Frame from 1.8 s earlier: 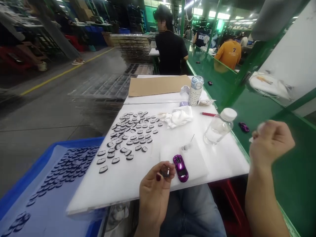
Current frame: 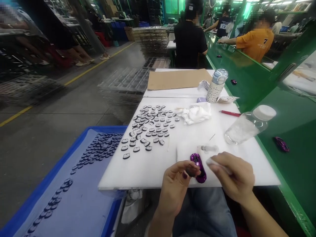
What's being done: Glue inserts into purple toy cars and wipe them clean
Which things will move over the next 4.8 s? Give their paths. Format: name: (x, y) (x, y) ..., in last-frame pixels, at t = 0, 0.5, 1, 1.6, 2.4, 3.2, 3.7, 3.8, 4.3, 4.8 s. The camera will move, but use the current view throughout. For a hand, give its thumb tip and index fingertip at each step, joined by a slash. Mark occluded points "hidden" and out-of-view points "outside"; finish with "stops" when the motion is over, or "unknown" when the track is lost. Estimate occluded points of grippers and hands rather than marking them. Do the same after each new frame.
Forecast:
purple toy car: (198, 167) (198, 167) (198, 167) (198, 166) (198, 164) (198, 166) (277, 164) (291, 174) (304, 194) (304, 194)
purple toy car: (280, 144) (280, 144) (280, 144) (280, 144) (280, 144) (280, 144) (280, 144) (280, 144) outside (198, 170)
small white wiping cloth: (213, 163) (211, 165) (216, 168) (214, 172) (203, 171) (247, 155) stops
small dark window insert: (191, 170) (193, 172) (193, 172) (201, 173) hidden (200, 171) hidden hidden hidden hidden
left hand: (189, 171)/(193, 165) (191, 173)/(193, 167) (193, 174)/(194, 166) (200, 174)/(202, 167) (195, 178)/(200, 164) (196, 189)/(190, 166) (188, 175)/(193, 171) (188, 175)/(193, 170) (189, 176)/(196, 171) (194, 184)/(193, 174)
right hand: (213, 165)/(210, 164) (213, 169)/(208, 167) (219, 172)/(214, 170) (207, 168)/(207, 171) (206, 174)/(201, 170) (223, 164)/(226, 158) (276, 171)/(287, 166) (293, 181)/(302, 177) outside (207, 167)/(199, 159)

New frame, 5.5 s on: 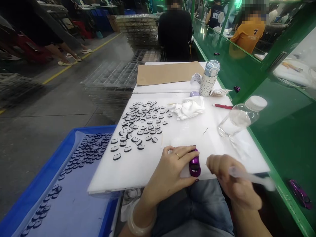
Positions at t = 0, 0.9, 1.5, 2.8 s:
glue syringe: (244, 176) (256, 172) (229, 160) (239, 193)
right hand: (232, 184)/(224, 181) (285, 183)/(249, 190) (267, 153)/(227, 173) (229, 181)/(226, 195)

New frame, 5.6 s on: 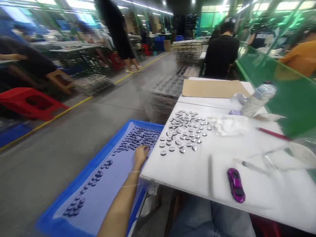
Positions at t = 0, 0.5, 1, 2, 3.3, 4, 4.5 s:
clear bottle with white cap: (286, 158) (290, 154) outside (315, 162) stops
small white wiping cloth: (301, 155) outside outside (225, 184) (246, 200) (245, 202) (248, 201)
small dark window insert: hidden hidden (138, 163) (241, 195) (242, 195) (238, 192) (238, 192)

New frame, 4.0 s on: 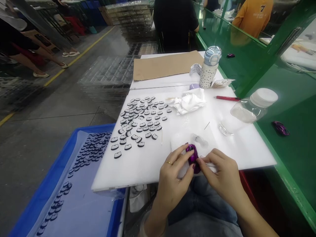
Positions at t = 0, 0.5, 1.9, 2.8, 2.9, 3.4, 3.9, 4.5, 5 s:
purple toy car: (193, 159) (193, 159) (194, 160) (302, 161) stops
purple toy car: (280, 128) (280, 128) (280, 128) (300, 152) (302, 154) (209, 165) (192, 165) stops
glue syringe: (200, 140) (200, 140) (200, 140) (200, 140) (200, 140) (200, 140) (200, 140) (251, 174) (251, 166)
small white wiping cloth: (209, 165) (211, 163) (259, 147) (247, 142) stops
left hand: (190, 164)/(194, 150) (187, 161)/(193, 149) (190, 158)/(194, 152) (186, 162)/(188, 158) (187, 163)/(190, 158) (186, 175)/(187, 159) (192, 177)/(193, 154) (202, 173)/(195, 155) (202, 172)/(195, 155)
right hand: (200, 158)/(201, 166) (201, 160)/(202, 167) (254, 142)/(261, 139) (293, 153)/(299, 151) (299, 155)/(305, 155) (220, 162)/(203, 153) (197, 141)/(195, 129) (236, 169)/(236, 182) outside/(247, 181)

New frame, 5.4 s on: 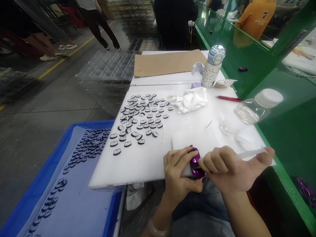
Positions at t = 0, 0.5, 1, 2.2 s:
glue syringe: (239, 157) (242, 161) (247, 177) (237, 206)
right hand: (277, 150)/(235, 170) (285, 158)/(235, 176) (237, 175)/(234, 187) (215, 196)/(226, 207)

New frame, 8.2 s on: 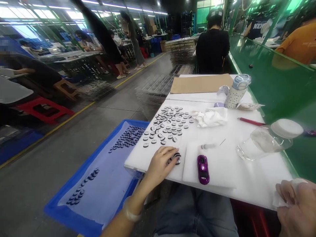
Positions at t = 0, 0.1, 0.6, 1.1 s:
clear bottle with white cap: (267, 140) (267, 140) (264, 144) (272, 147)
small white wiping cloth: hidden (315, 177) (286, 131) hidden
left hand: (175, 157)/(179, 152) (176, 157)/(179, 153) (159, 151)/(162, 148) (186, 168)/(197, 171)

